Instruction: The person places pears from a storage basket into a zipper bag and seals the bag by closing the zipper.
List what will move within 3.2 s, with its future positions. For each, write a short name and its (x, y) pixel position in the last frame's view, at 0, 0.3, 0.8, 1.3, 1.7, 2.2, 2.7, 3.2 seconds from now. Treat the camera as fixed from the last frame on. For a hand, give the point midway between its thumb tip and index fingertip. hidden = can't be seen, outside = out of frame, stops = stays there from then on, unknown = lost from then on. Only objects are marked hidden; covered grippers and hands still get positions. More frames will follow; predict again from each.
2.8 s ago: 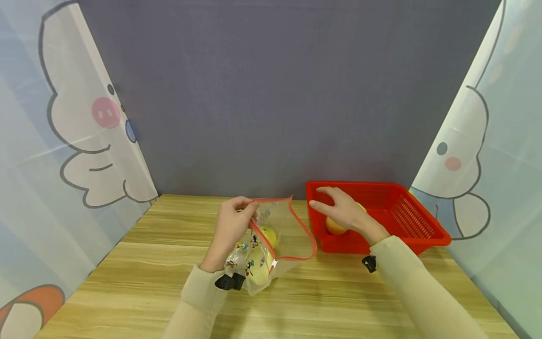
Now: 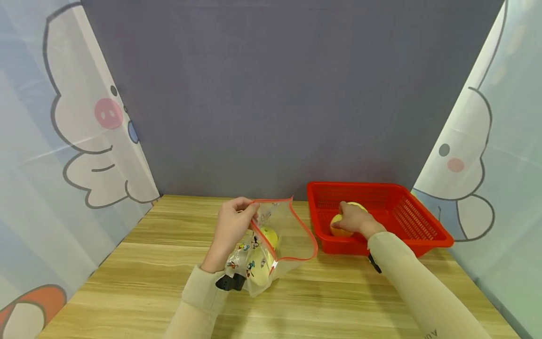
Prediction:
yellow pear: (341, 225) (344, 226) (346, 228) (345, 228) (345, 224) (343, 219) (343, 214) (339, 212)
right hand: (339, 224) (343, 224) (345, 230) (341, 234) (340, 228) (337, 220) (337, 215) (335, 212)

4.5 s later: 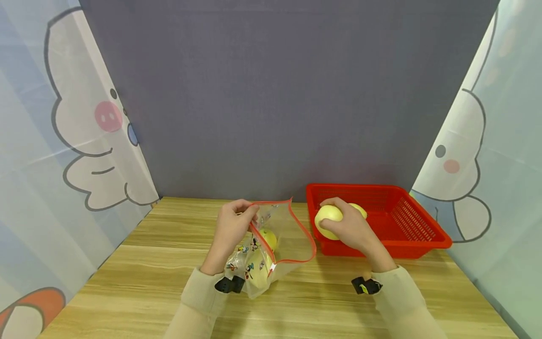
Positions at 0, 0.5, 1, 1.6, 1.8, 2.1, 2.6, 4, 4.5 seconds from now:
yellow pear: (329, 222) (331, 221) (331, 221) (324, 221) (321, 222) (314, 223) (302, 228) (284, 268) (284, 268)
right hand: (324, 217) (324, 215) (324, 214) (317, 215) (313, 216) (306, 217) (292, 223) (285, 233) (293, 222)

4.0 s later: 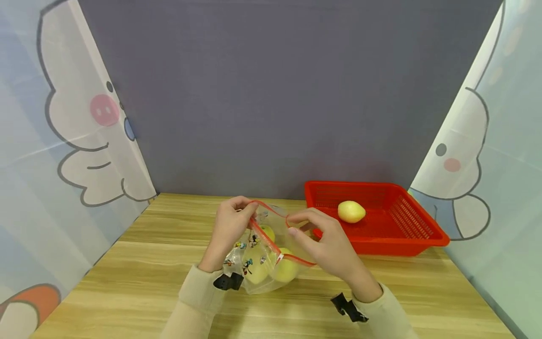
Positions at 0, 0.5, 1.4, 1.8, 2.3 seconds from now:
right hand: (287, 231) (294, 221) (306, 198) unknown

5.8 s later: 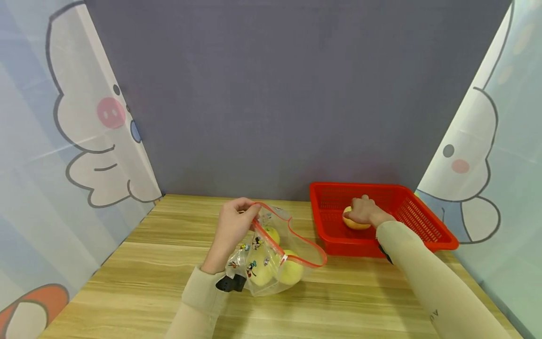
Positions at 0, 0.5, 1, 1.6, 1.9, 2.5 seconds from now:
yellow pear: (356, 218) (356, 219) (355, 225) (352, 228) (353, 226) (357, 219)
right hand: (353, 217) (353, 218) (348, 226) (344, 233) (345, 234) (348, 217)

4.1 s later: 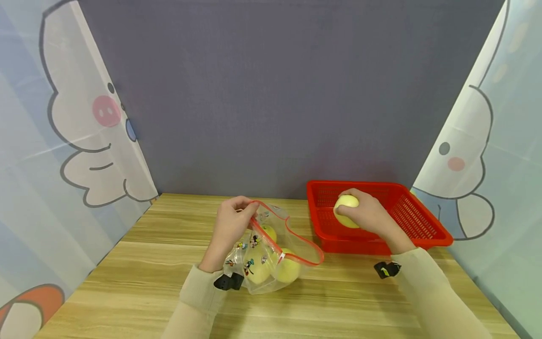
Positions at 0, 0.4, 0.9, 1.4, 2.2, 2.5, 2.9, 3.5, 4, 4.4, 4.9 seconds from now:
yellow pear: (348, 211) (348, 213) (342, 211) (333, 213) (325, 220) (322, 222) (312, 227) (298, 240) (295, 235) (289, 234) (274, 241)
right hand: (341, 206) (341, 206) (334, 204) (325, 207) (315, 216) (311, 217) (300, 224) (285, 240) (281, 233) (275, 231) (280, 228)

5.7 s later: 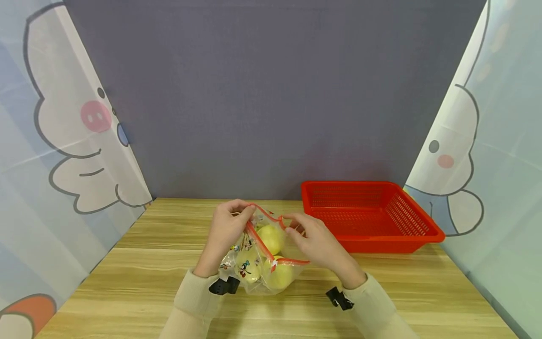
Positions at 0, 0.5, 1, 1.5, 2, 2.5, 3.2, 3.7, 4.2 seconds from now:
clear zipper bag with red seal: (263, 250) (265, 252) (267, 255) (268, 256) (274, 258) (275, 255) (277, 251) (273, 232) (272, 226)
yellow pear: (278, 273) (278, 273) (278, 273) (278, 273) (278, 273) (278, 273) (279, 273) (256, 253) (259, 241)
yellow pear: (270, 239) (270, 239) (270, 239) (270, 239) (270, 239) (270, 239) (278, 245) (279, 246) (284, 246)
left hand: (253, 212) (255, 213) (262, 217) (268, 223) (268, 237) (270, 296) (253, 278) (247, 229) (232, 209)
right hand: (282, 227) (278, 235) (289, 229) (296, 225) (299, 223) (299, 223) (300, 222) (306, 216) (318, 208)

